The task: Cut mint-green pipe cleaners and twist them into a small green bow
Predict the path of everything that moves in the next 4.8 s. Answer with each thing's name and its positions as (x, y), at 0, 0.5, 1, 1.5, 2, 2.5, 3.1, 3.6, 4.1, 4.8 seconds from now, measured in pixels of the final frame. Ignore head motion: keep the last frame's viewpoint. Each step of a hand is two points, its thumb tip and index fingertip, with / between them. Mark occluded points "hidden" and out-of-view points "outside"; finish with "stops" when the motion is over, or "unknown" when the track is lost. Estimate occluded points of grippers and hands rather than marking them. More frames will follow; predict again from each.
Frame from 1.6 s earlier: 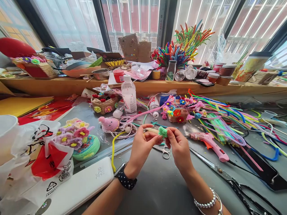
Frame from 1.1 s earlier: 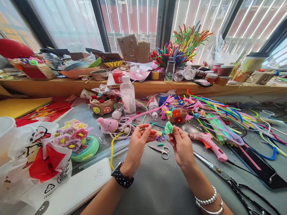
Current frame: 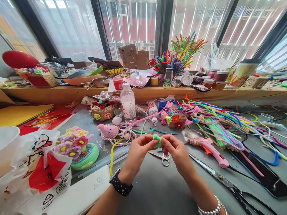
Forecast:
small mint-green pipe cleaner bow: (157, 140) (158, 141) (158, 136) (156, 137) (157, 139) (160, 143) (161, 144) (163, 147) (163, 145) (161, 145)
left hand: (159, 140)/(159, 139) (160, 142)/(160, 141) (162, 141)/(163, 137) (161, 141)/(165, 140) (160, 142)/(164, 141) (164, 146)/(165, 144) (162, 147)/(166, 146) (167, 150)/(170, 151) (164, 144)/(165, 143) (164, 147)/(163, 145)
right hand: (162, 139)/(160, 142) (162, 141)/(161, 144) (165, 138)/(162, 140) (162, 139)/(160, 141) (162, 141)/(162, 143) (163, 143)/(162, 143) (165, 144)/(162, 143) (163, 142)/(163, 146) (164, 139)/(164, 143) (163, 142)/(164, 149)

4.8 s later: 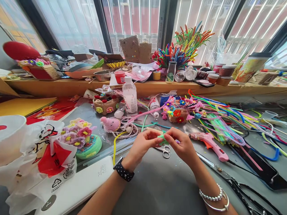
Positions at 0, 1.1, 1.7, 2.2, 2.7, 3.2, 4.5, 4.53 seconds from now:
small mint-green pipe cleaner bow: (162, 138) (163, 140) (163, 139) (163, 139) (161, 133) (159, 133) (162, 140) (162, 140)
left hand: (165, 139)/(164, 138) (165, 139)/(163, 139) (165, 138)/(163, 139) (165, 138)/(163, 140) (160, 133)/(159, 135) (161, 134)/(159, 135) (165, 139)/(164, 141) (165, 138)/(163, 140)

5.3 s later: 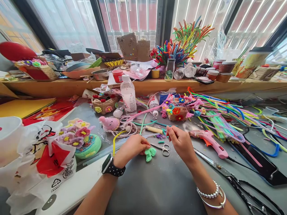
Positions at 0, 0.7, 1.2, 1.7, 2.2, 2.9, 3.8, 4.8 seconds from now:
small mint-green pipe cleaner bow: (150, 153) (154, 155) (154, 155) (154, 155) (154, 155) (155, 146) (155, 135) (143, 136)
short mint-green pipe cleaner: (143, 124) (144, 123) (144, 124) (172, 124) (166, 128) (181, 138) (175, 144) (174, 140)
left hand: (150, 147)/(152, 150) (136, 134)/(139, 133) (137, 130)/(137, 131) (155, 136)/(157, 138) (148, 128)/(146, 133) (159, 150)/(159, 149) (157, 133)/(160, 130) (147, 129)/(150, 126)
right hand: (168, 128)/(169, 139) (158, 154)/(155, 151) (159, 137)/(159, 141) (174, 124)/(165, 125) (176, 124)/(170, 124) (179, 122)/(178, 127) (170, 127)/(168, 124) (169, 128)/(165, 126)

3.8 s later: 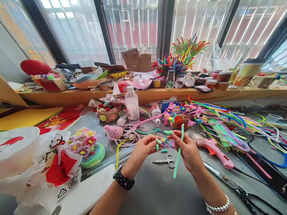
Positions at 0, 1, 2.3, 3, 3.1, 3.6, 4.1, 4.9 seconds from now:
small mint-green pipe cleaner bow: (159, 143) (147, 145) (111, 142) (114, 142) (116, 141) (115, 145) (114, 150) (114, 150)
short mint-green pipe cleaner: (179, 152) (178, 148) (176, 141) (172, 141) (171, 141) (178, 137) (182, 137) (181, 136)
left hand: (161, 141)/(163, 138) (150, 137)/(154, 134) (116, 134)/(112, 132) (116, 137)/(117, 130) (116, 137)/(118, 130) (117, 135)/(118, 138) (118, 127)/(123, 129) (168, 143)/(169, 151)
right hand: (173, 135)/(171, 133) (172, 136)/(168, 134) (170, 138)/(168, 133) (171, 137)/(168, 135) (171, 137)/(168, 135) (178, 134)/(176, 132) (181, 133)/(178, 130) (187, 128)/(182, 129)

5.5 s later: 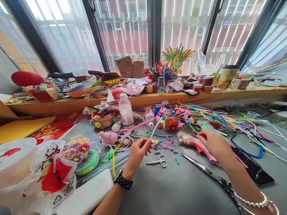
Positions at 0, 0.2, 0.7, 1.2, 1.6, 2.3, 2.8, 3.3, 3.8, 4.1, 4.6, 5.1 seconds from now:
short mint-green pipe cleaner: (152, 134) (152, 135) (151, 136) (201, 145) (214, 148) (233, 154) (164, 124) (132, 123) (123, 120) (127, 123) (134, 122) (128, 123)
long mint-green pipe cleaner: hidden hidden hidden hidden hidden hidden (148, 133) (166, 128) (168, 130) (169, 131) (166, 144) (159, 140)
left hand: (152, 140)/(153, 143) (152, 141)/(154, 143) (152, 141)/(154, 143) (186, 152)/(187, 153) (226, 149)/(225, 148) (220, 153)/(220, 151) (163, 128)/(165, 136) (146, 131)/(145, 132) (145, 129)/(138, 134) (148, 130)/(144, 134) (152, 133)/(142, 139) (149, 131)/(140, 140)
right hand: (199, 137)/(199, 139) (217, 142)/(217, 141) (219, 138)/(220, 137) (221, 131)/(219, 134) (221, 130)/(221, 133) unknown

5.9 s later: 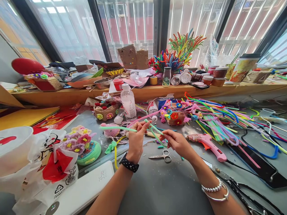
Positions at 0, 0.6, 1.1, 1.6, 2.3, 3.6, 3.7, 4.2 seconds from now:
short mint-green pipe cleaner: (118, 128) (119, 125) (117, 122) (128, 124) (145, 119) (152, 123) stops
long mint-green pipe cleaner: (158, 136) (156, 135) (161, 127) (170, 127) (174, 128) (174, 136) stops
left hand: (150, 123)/(141, 133) (151, 125)/(141, 133) (146, 123)/(140, 129) (153, 127)/(146, 133) (161, 133)/(148, 136) (172, 148)/(155, 144) stops
right hand: (164, 135)/(159, 137) (158, 144)/(158, 153) (171, 129)/(168, 126) (171, 130)/(169, 120) (172, 127)/(169, 129) (181, 126)/(176, 127) (180, 125)/(178, 127) (182, 123)/(178, 125)

